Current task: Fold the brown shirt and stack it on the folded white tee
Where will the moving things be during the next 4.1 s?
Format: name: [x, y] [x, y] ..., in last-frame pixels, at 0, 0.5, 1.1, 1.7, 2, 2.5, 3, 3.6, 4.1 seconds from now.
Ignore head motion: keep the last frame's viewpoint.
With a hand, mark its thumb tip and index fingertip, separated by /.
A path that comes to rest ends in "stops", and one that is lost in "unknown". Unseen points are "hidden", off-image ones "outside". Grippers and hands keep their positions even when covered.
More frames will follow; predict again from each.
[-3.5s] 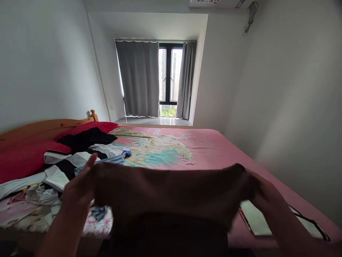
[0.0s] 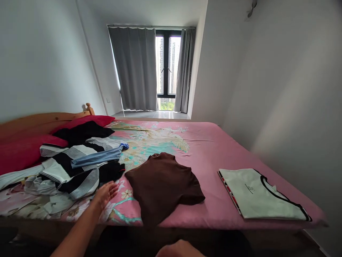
left hand: [115, 184]/[115, 181] [151, 227]/[148, 226] [153, 225]/[149, 225] [153, 225]/[152, 228] [150, 226]/[148, 232] [149, 227]/[147, 232] [150, 229]/[147, 233] [150, 229]/[147, 233] [149, 229]/[146, 236]
right hand: outside [195, 205]/[192, 199] [204, 205]/[201, 202] [190, 203]/[191, 202] [191, 214]/[189, 214] [188, 217]/[187, 215] [205, 208]/[204, 201] [206, 207]/[207, 208] [205, 212]/[205, 209]

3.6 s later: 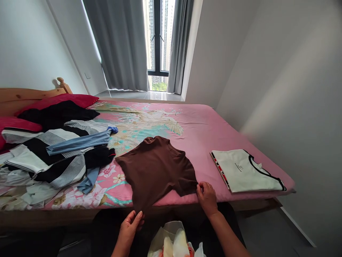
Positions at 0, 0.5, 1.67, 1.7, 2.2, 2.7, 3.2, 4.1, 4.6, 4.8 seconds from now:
brown shirt: [156, 169] [155, 170] [165, 189] [165, 189] [198, 213] [188, 182] [177, 174] [177, 174] [176, 178] [177, 178]
left hand: [143, 211]/[141, 214] [143, 211]/[140, 217] [141, 221]/[139, 230] [141, 223]/[139, 232] outside [136, 145]/[140, 145] [139, 195]/[139, 192] [151, 195]/[147, 197] [150, 193]/[147, 198] [150, 197]/[148, 197]
right hand: [199, 187]/[199, 188] [198, 192]/[197, 189] [196, 179]/[194, 181] [197, 180]/[195, 182] unknown

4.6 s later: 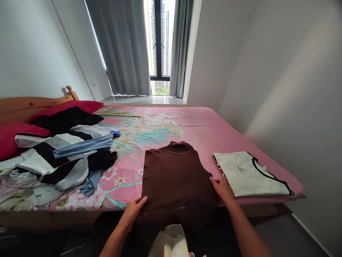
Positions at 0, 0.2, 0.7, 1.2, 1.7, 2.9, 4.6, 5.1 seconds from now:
brown shirt: [177, 181] [178, 181] [173, 181] [171, 174] [170, 168] [169, 166] [169, 157] [169, 157]
left hand: [149, 196]/[147, 201] [150, 200]/[148, 200] [145, 187]/[145, 193] [147, 153]/[149, 156] [147, 151]/[147, 151] [147, 151]/[147, 152] unknown
right hand: [211, 177]/[213, 183] [212, 174]/[212, 179] [187, 164]/[185, 161] [180, 167]/[181, 160] [180, 165]/[180, 159] [182, 151]/[185, 147] unknown

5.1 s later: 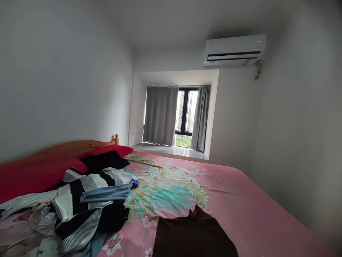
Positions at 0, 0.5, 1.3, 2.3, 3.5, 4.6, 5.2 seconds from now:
brown shirt: [193, 237] [193, 237] [193, 237] outside outside outside outside

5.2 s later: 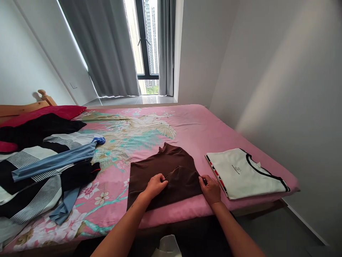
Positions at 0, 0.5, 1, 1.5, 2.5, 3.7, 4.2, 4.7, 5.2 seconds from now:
left hand: [166, 181]/[164, 182] [165, 181]/[164, 183] [168, 181]/[167, 181] [171, 189]/[170, 193] [173, 172]/[174, 170] [176, 167]/[172, 170] [172, 176]/[170, 165] [180, 180]/[187, 177] [182, 182]/[178, 169]
right hand: [201, 178]/[202, 178] [203, 176]/[203, 175] [185, 183]/[193, 172] [185, 184]/[193, 173] [184, 182]/[192, 172] [184, 182]/[193, 172] [184, 182]/[193, 171] [189, 183]/[190, 173] [191, 189]/[195, 177]

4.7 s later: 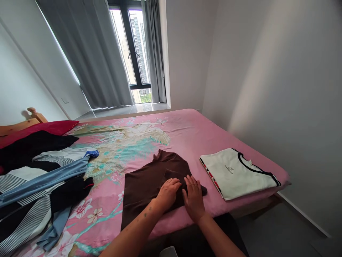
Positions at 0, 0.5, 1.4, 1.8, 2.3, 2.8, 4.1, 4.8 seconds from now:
brown shirt: [158, 186] [158, 186] [158, 186] [158, 186] [158, 186] [158, 186] [156, 194] [156, 192]
left hand: [175, 187]/[182, 183] [178, 188]/[174, 175] [184, 193]/[184, 179] [183, 197]/[180, 181] [120, 237]/[134, 221] [120, 249]/[128, 231] [141, 215]/[145, 208] [165, 215]/[171, 209]
right hand: [184, 190]/[185, 178] [187, 195]/[191, 182] [188, 194]/[188, 182] [188, 197]/[189, 185] [206, 202]/[194, 194] [206, 205]/[196, 199] [166, 193]/[166, 190] [172, 203]/[168, 204]

